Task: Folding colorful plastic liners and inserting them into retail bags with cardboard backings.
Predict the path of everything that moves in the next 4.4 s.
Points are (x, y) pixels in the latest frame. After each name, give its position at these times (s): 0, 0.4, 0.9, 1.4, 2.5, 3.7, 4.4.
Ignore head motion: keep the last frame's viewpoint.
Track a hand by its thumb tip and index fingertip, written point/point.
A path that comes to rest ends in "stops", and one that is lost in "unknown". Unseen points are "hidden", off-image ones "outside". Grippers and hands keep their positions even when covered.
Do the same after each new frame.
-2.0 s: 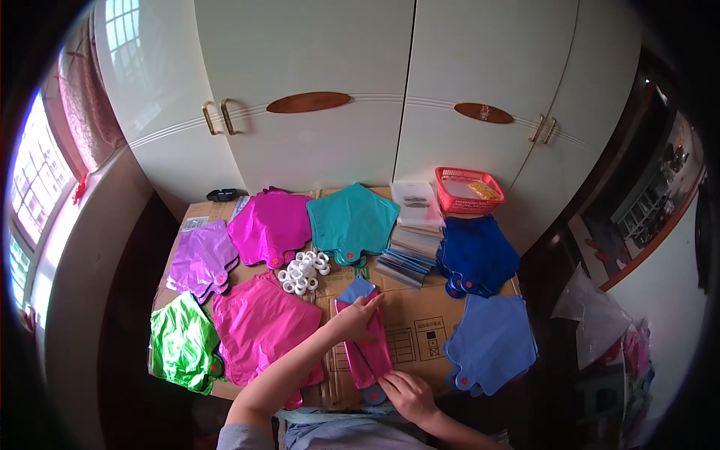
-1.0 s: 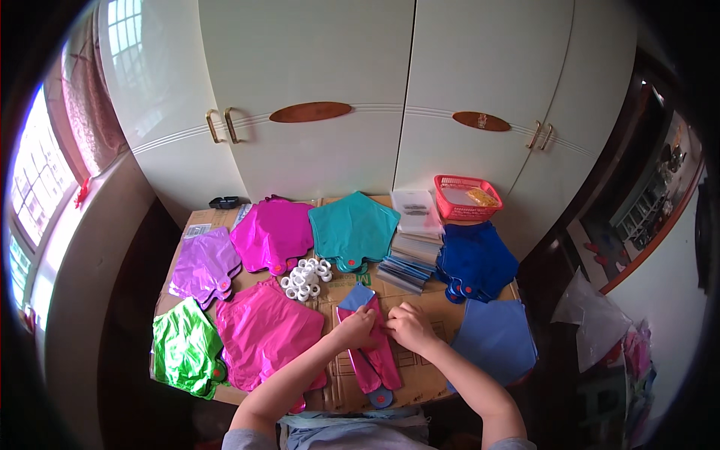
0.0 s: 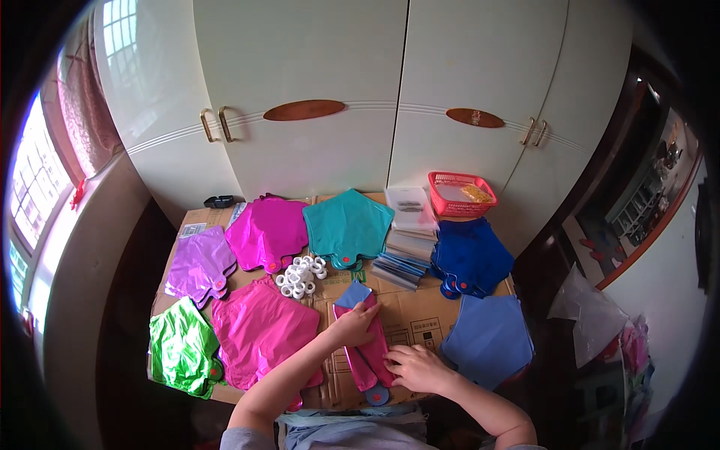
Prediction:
pink and blue foil liner bundle: (364, 346) (363, 346) (364, 343) (363, 339) (361, 341) (376, 365) (380, 374)
left hand: (373, 337)/(374, 304) (371, 318)/(369, 293) (365, 319)/(364, 292) (348, 334)/(336, 315) (350, 350)/(335, 343) (345, 363)/(351, 356) (343, 369)/(353, 355)
right hand: (394, 383)/(389, 365) (372, 370)/(383, 371) (370, 371)/(370, 360) (362, 371)/(366, 353) (376, 356)/(376, 342) (376, 367)/(379, 345) (383, 352)/(369, 346)

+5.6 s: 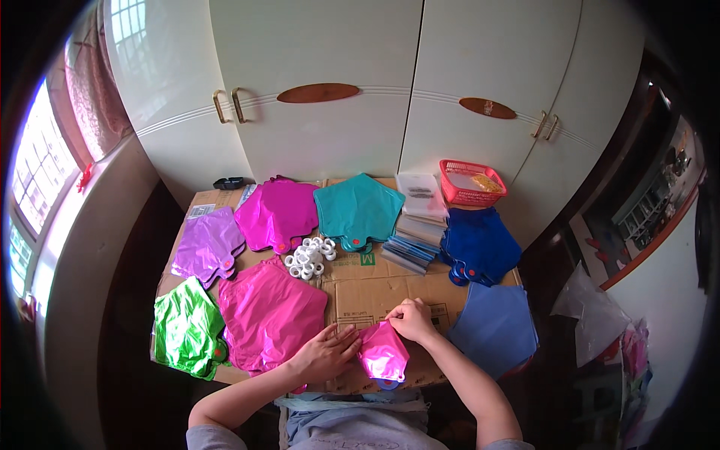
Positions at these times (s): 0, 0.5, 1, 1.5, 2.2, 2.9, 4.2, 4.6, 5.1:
pink and blue foil liner bundle: (382, 353) (382, 355) (379, 358) (380, 379) (370, 357) (372, 353) (378, 337) (380, 340) (379, 344)
left hand: (351, 365)/(359, 341) (352, 366)/(359, 341) (361, 389)/(373, 359) (369, 405)/(380, 395) (346, 350)/(348, 345) (345, 350)/(348, 346) (356, 327)/(353, 326) (354, 333)/(355, 329) (355, 348)/(354, 345)
right hand: (393, 317)/(390, 317) (373, 351)/(373, 320) (377, 351)/(373, 320) (377, 377)/(373, 346) (392, 352)/(394, 353) (397, 341)/(392, 339) (391, 318)/(390, 312) (395, 316)/(393, 312) (391, 325)/(383, 307)

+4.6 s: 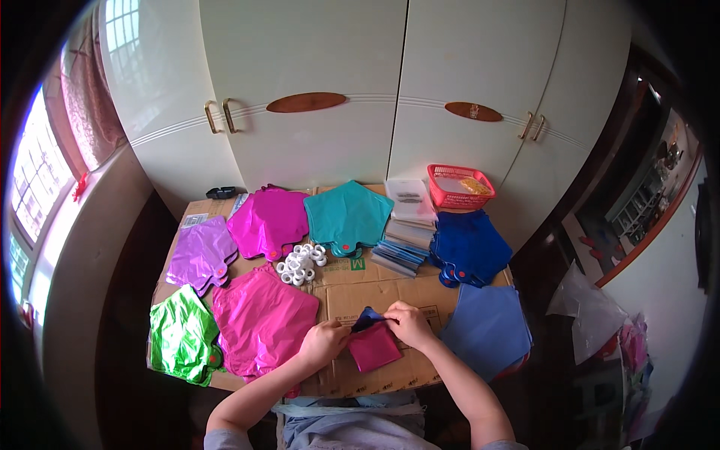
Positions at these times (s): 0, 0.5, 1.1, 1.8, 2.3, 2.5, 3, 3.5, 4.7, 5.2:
pink and blue foil liner bundle: (372, 343) (371, 347) (371, 350) (372, 351) (370, 351) (374, 352) (371, 351) (368, 354) (382, 330) (375, 343)
cardboard backing card with blue flap: hidden hidden hidden hidden hidden hidden hidden (402, 262) (356, 350) (349, 364)
left hand: (346, 338)/(347, 333) (348, 352)/(347, 349) (345, 357)/(346, 352) (343, 357)/(349, 346) (335, 355)/(344, 340) (367, 355)/(368, 322) (367, 360)/(368, 327) (386, 275)/(386, 273) (322, 365)/(328, 355) (349, 333)/(354, 332)
right hand: (386, 320)/(384, 315) (383, 329)/(373, 311) (381, 334)/(381, 334) (385, 344)/(380, 333) (385, 343)/(381, 333) (385, 344)/(381, 334) (379, 349)/(381, 335) (373, 359)/(374, 337) (383, 325)/(380, 318) (375, 345)/(375, 337)

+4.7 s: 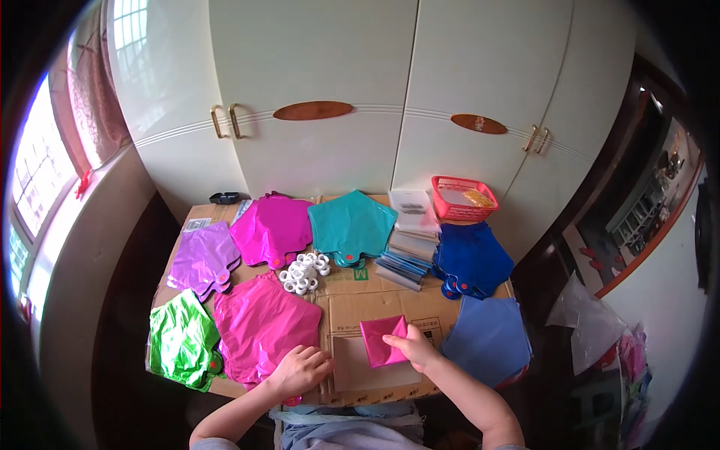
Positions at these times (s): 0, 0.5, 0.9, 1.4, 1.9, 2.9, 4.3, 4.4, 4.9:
pink and blue foil liner bundle: (384, 341) (377, 353) (379, 355) (381, 357) (382, 356) (393, 345) (382, 365) stops
cardboard backing card with blue flap: (362, 362) (357, 378) (357, 378) (357, 378) (357, 378) (365, 365) (371, 361) (372, 361) (376, 358)
left hand: (323, 374)/(330, 364) (351, 343)/(356, 342) (361, 345)/(371, 337) (359, 345)/(370, 338) (356, 340)/(367, 335) (329, 377)/(334, 368) (356, 397)/(357, 381) (355, 398)/(359, 379) (347, 402)/(369, 380)
right hand: (385, 336)/(382, 329) (377, 355)/(377, 347) (387, 359)/(382, 352) (388, 363)/(382, 352) (386, 363)/(382, 354) (394, 348)/(409, 320) (378, 371)/(380, 347) (381, 372)/(376, 350) unknown

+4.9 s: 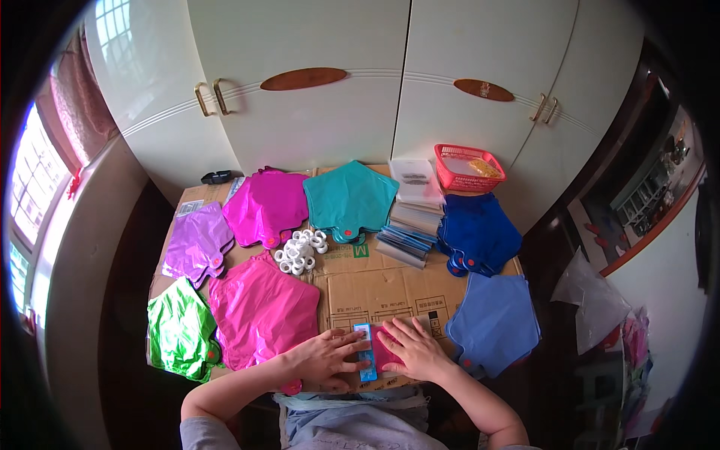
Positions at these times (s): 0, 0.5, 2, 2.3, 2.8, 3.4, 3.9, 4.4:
pink and blue foil liner bundle: (386, 347) (388, 347) (372, 347) (367, 347) (381, 344) stops
cardboard backing card with blue flap: (376, 352) (382, 351) (386, 330) (386, 328) (383, 333) stops
small white ribbon roll: hidden hidden hidden hidden hidden hidden (323, 240) (362, 293)
left hand: (349, 388)/(371, 365) (349, 383)/(368, 363) (373, 401)/(389, 367) (371, 394)/(385, 369) (371, 376)/(389, 365) (372, 375)/(391, 365) (378, 376)/(392, 365) (381, 379)/(394, 365)

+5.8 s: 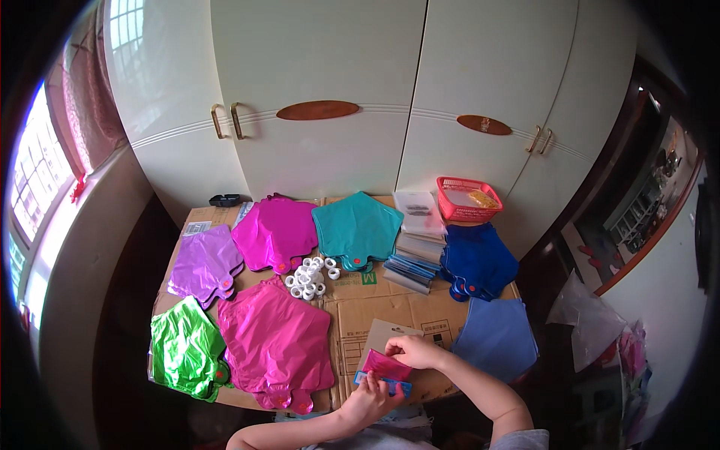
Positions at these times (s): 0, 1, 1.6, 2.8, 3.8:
clear plastic retail bag: hidden hidden hidden (434, 307) (431, 323)
right hand: (389, 357)/(387, 353) (383, 357)/(385, 340) (400, 247)/(407, 222) (421, 327)/(424, 326) (425, 336)/(427, 338)

